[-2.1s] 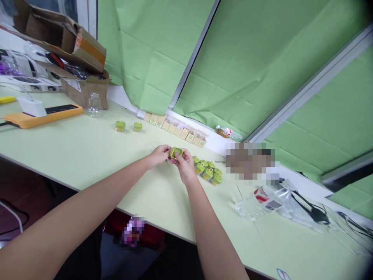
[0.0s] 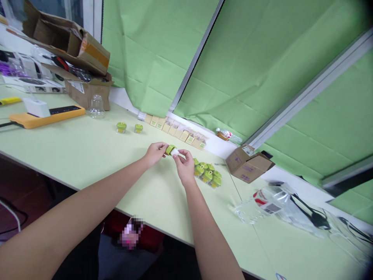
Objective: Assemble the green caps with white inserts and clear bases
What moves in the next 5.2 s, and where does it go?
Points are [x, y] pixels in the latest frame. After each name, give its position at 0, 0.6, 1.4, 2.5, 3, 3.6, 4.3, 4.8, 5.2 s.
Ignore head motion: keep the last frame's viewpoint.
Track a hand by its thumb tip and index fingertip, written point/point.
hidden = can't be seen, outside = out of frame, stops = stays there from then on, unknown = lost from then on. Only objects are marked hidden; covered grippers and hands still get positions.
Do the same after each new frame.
green cap: [170, 150] [169, 150] [170, 152] [171, 153] [172, 164] [179, 160] [173, 158] [171, 161] [171, 160]
clear plastic base: [154, 147] [154, 147] [154, 147] [154, 147] [154, 147] [162, 151] [171, 163] stops
left hand: [170, 145]/[170, 149] [171, 147]/[170, 150] [171, 149]/[171, 152] [174, 152]/[174, 153] [174, 158]/[174, 160] [165, 158]/[165, 144] [173, 171]/[178, 155] stops
right hand: [174, 155]/[179, 152] [171, 158]/[174, 149] [172, 159]/[174, 151] [179, 153]/[174, 155] [170, 157]/[169, 157] [182, 155]/[182, 157] [177, 154]/[175, 153] [174, 156]/[171, 157] [175, 155]/[173, 156]

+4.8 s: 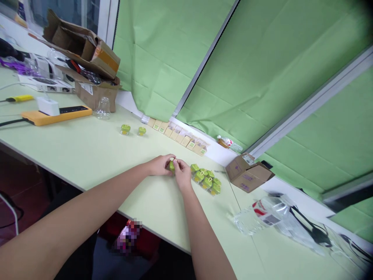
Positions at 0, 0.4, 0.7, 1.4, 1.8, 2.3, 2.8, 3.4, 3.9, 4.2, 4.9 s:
green cap: [172, 166] [172, 164] [171, 166] [174, 166] [181, 167] [191, 169] stops
green cap: [125, 128] [125, 128] [125, 128] [125, 128] [126, 127] [146, 142] [169, 160] [167, 164] [177, 162] [174, 162] hidden
clear plastic base: [125, 132] [125, 132] [125, 132] [125, 132] [137, 141] [152, 153] [167, 164] [162, 160] [157, 156] [155, 154] [155, 154]
left hand: [172, 175]/[177, 160] [172, 175]/[177, 159] [173, 174]/[177, 158] [155, 143]/[157, 138] [138, 139]/[134, 132] [165, 157]/[165, 155] [167, 167]/[171, 154] [169, 174]/[172, 162] [161, 156]/[164, 147] [167, 167]/[179, 158] [170, 166]/[182, 163]
right hand: [175, 161]/[172, 161] [176, 160]/[174, 160] [174, 162]/[172, 164] [171, 166]/[171, 164] [188, 167]/[186, 160] [173, 162]/[176, 158] [170, 163]/[172, 159] [171, 160]/[168, 160] [173, 161]/[177, 160] [170, 162]/[171, 162] [171, 163]/[171, 162]

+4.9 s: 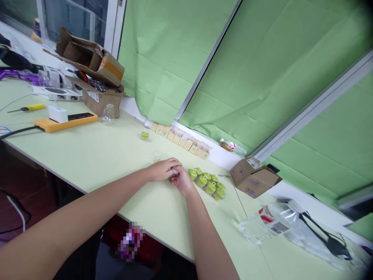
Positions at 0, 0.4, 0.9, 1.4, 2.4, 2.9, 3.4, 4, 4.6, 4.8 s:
green cap: hidden hidden hidden hidden [169, 164] [166, 156] [167, 157] [174, 164] stops
white insert: [175, 171] [176, 172] [176, 171] [176, 171] [179, 167] [181, 166] [172, 172] stops
left hand: [173, 171]/[184, 167] [172, 171]/[184, 166] [172, 173]/[184, 167] [173, 173]/[184, 167] [167, 171]/[173, 165] [171, 163]/[170, 154] [172, 163]/[171, 154] [173, 172]/[181, 163] stops
right hand: [174, 168]/[173, 166] [175, 167]/[172, 168] [176, 166]/[173, 169] [177, 165]/[175, 169] [177, 167]/[174, 166] [178, 168]/[182, 161] [176, 168]/[175, 163] stops

